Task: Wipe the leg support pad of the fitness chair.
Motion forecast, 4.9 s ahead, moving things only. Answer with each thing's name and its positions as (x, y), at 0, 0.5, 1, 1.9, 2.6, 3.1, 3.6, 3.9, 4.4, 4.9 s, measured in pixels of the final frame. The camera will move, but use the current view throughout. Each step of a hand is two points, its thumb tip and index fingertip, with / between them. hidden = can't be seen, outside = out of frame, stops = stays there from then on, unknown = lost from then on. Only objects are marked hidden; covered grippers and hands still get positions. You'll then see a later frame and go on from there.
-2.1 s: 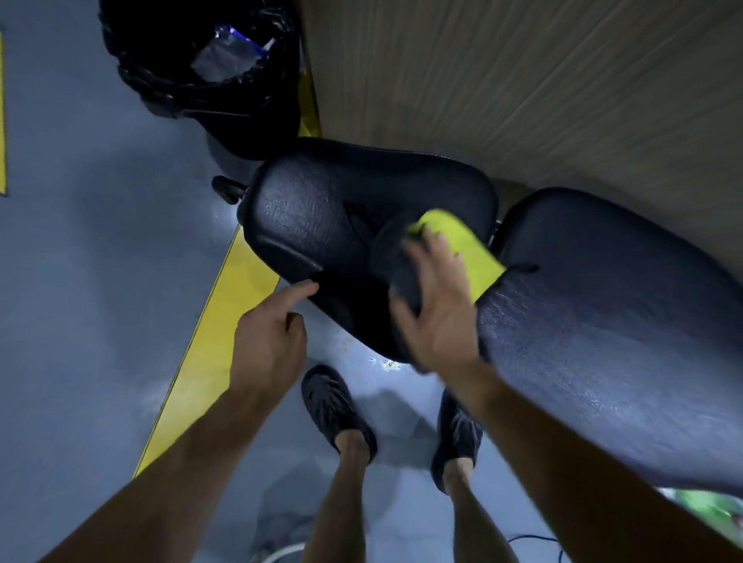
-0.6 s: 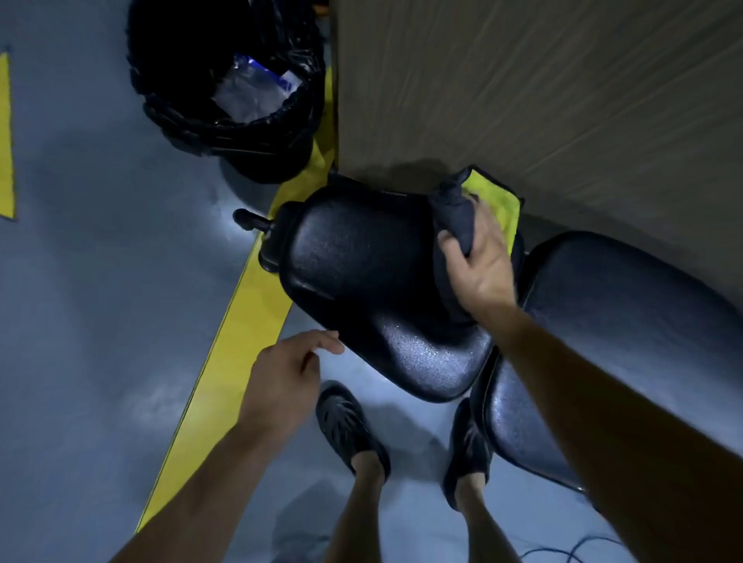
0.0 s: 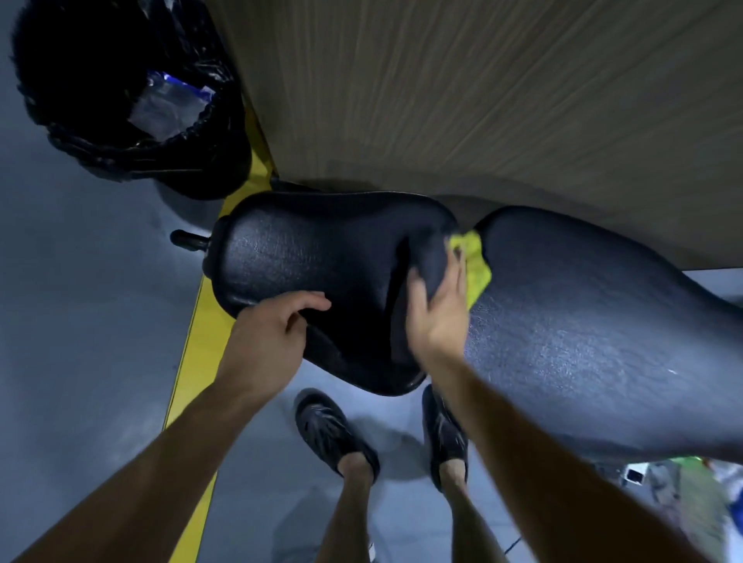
gray and yellow towel: (443, 279) (429, 281) (442, 235) (402, 211) (313, 199) (212, 271) (244, 308) (246, 321) (383, 373) (422, 397)
left hand: (291, 318)/(329, 301) (275, 313)/(302, 282) (274, 311)/(302, 278) (278, 305)/(305, 275) (272, 309)/(301, 276) (227, 344)/(274, 330) (144, 448)/(175, 426) (135, 461)/(170, 439) (167, 435)/(205, 422) (277, 374)/(308, 366)
right hand: (415, 270)/(444, 240) (413, 275)/(451, 248) (431, 182)/(452, 194) (376, 196)/(385, 180) (274, 188)/(277, 170) (201, 331)/(202, 310) (268, 387)/(258, 357) (277, 368)/(251, 347) (416, 442)/(394, 418) (418, 465)/(393, 426)

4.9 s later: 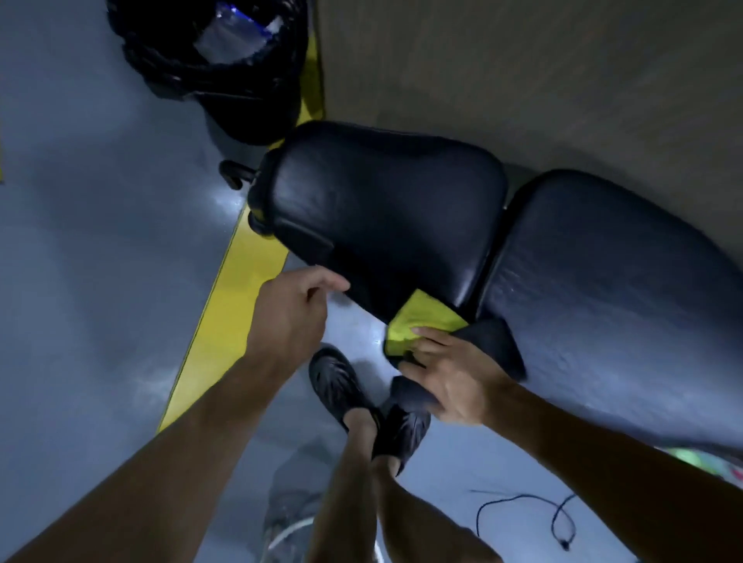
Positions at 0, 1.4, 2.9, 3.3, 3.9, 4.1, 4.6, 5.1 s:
gray and yellow towel: (447, 346) (440, 304) (470, 381) (522, 412) (551, 424) (531, 423) (522, 412) (532, 425)
left hand: (318, 286)/(348, 285) (399, 282)/(434, 222) (390, 291)/(433, 235) (531, 357)/(569, 343) (599, 393)/(609, 395) (598, 389)/(613, 396) (588, 384)/(609, 394) (586, 384)/(611, 393)
right hand: (435, 408)/(415, 369) (472, 287)/(466, 278) (521, 408)/(487, 375) (565, 432)/(545, 412) (580, 433)/(576, 436) (574, 430)/(556, 417) (559, 420)/(543, 412) (568, 429)/(556, 422)

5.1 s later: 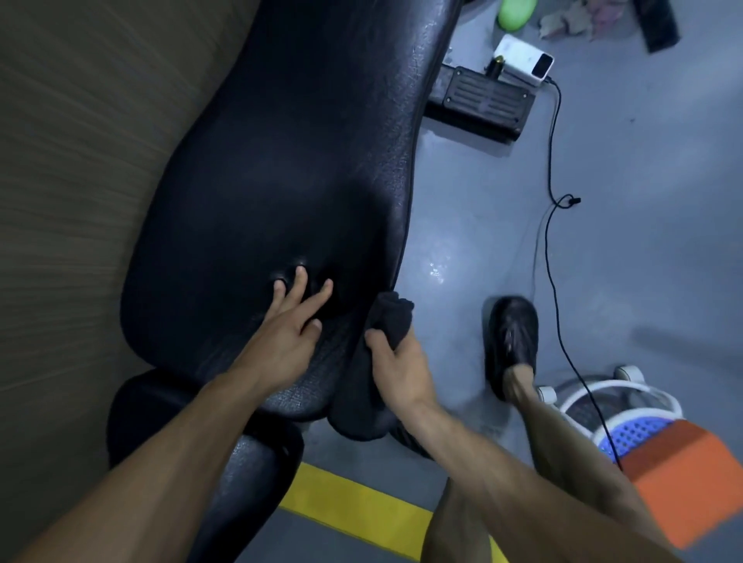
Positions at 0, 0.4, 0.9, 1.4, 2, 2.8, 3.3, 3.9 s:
gray and yellow towel: (368, 371) (398, 215) (415, 192) (413, 172) (433, 67) (439, 86) outside outside
left hand: (319, 319)/(334, 278) (323, 316)/(329, 273) (363, 174)/(378, 88) (361, 171)/(380, 84) (363, 173)/(375, 88) (365, 163)/(370, 97) outside outside
right hand: (373, 331)/(378, 321) (398, 190)/(414, 177) (411, 147)/(416, 150) (409, 129)/(414, 129) (443, 24)/(445, 37) (436, 44)/(429, 69) outside outside

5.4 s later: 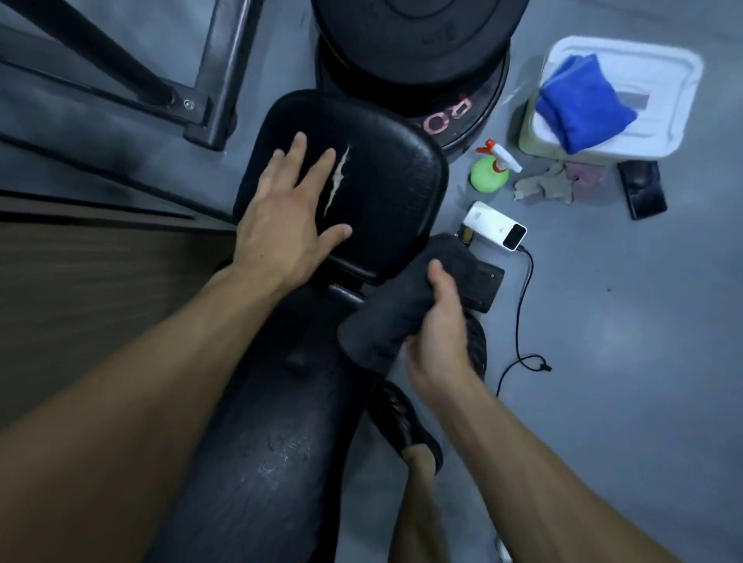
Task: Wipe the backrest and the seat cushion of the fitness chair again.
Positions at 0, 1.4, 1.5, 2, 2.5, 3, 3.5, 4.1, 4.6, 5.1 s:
gray and yellow towel: (401, 304) (392, 111) (380, 104) (247, 211) (268, 233) (268, 290) (205, 329) (210, 344) (203, 370) (113, 538)
left hand: (346, 226)/(327, 145) (348, 215)/(331, 131) (348, 216)/(331, 132) (327, 272)/(327, 219) (254, 425)/(215, 384) (278, 447)/(202, 400) (280, 443)/(202, 397) (280, 444)/(208, 401) outside outside
right hand: (427, 262)/(413, 262) (351, 95)/(352, 98) (332, 91)/(338, 96) (207, 247)/(208, 221) (262, 309)/(251, 258) (241, 340)/(239, 278) (135, 392)/(165, 347) (141, 389)/(168, 342) (146, 394)/(168, 355) outside/(80, 532)

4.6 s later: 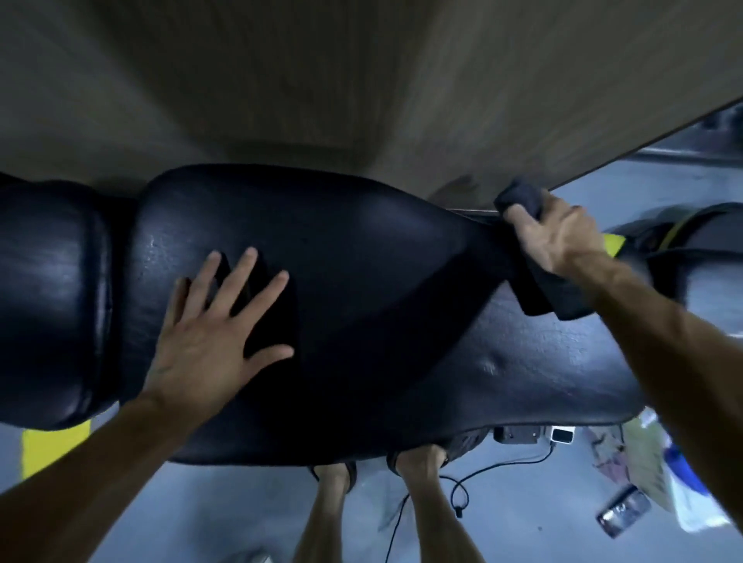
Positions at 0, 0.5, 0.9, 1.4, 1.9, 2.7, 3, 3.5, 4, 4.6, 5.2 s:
gray and yellow towel: (551, 261) (322, 204) (423, 231) (435, 234) (174, 179) (130, 224) (105, 227) (95, 200) outside outside outside
left hand: (292, 342)/(278, 270) (281, 348)/(267, 278) (280, 346)/(263, 275) (278, 346)/(265, 274) (208, 333)/(219, 297) outside/(37, 348) outside outside outside outside outside
right hand: (509, 207)/(525, 211) (272, 183)/(301, 156) (380, 177)/(416, 177) (396, 199)/(428, 193) (91, 204)/(123, 168) (79, 313)/(87, 273) (88, 185)/(110, 175) (15, 147)/(96, 157) outside outside outside

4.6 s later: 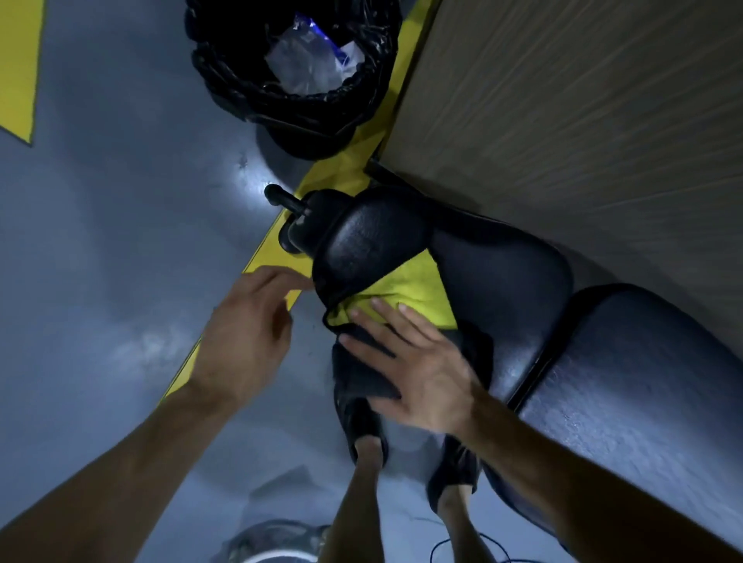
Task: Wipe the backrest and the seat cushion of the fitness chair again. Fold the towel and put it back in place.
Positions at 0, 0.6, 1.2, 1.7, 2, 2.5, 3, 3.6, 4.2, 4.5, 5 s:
gray and yellow towel: (404, 331) (387, 265) (722, 416) (680, 495) (738, 532) outside outside outside outside outside outside
left hand: (275, 308)/(309, 285) (304, 356)/(340, 348) (558, 412)/(589, 421) (699, 474)/(720, 485) outside outside outside outside outside outside outside
right hand: (370, 395)/(345, 335) (334, 317)/(346, 250) (683, 429)/(719, 384) (631, 507)/(679, 464) (701, 562)/outside outside outside outside outside outside outside

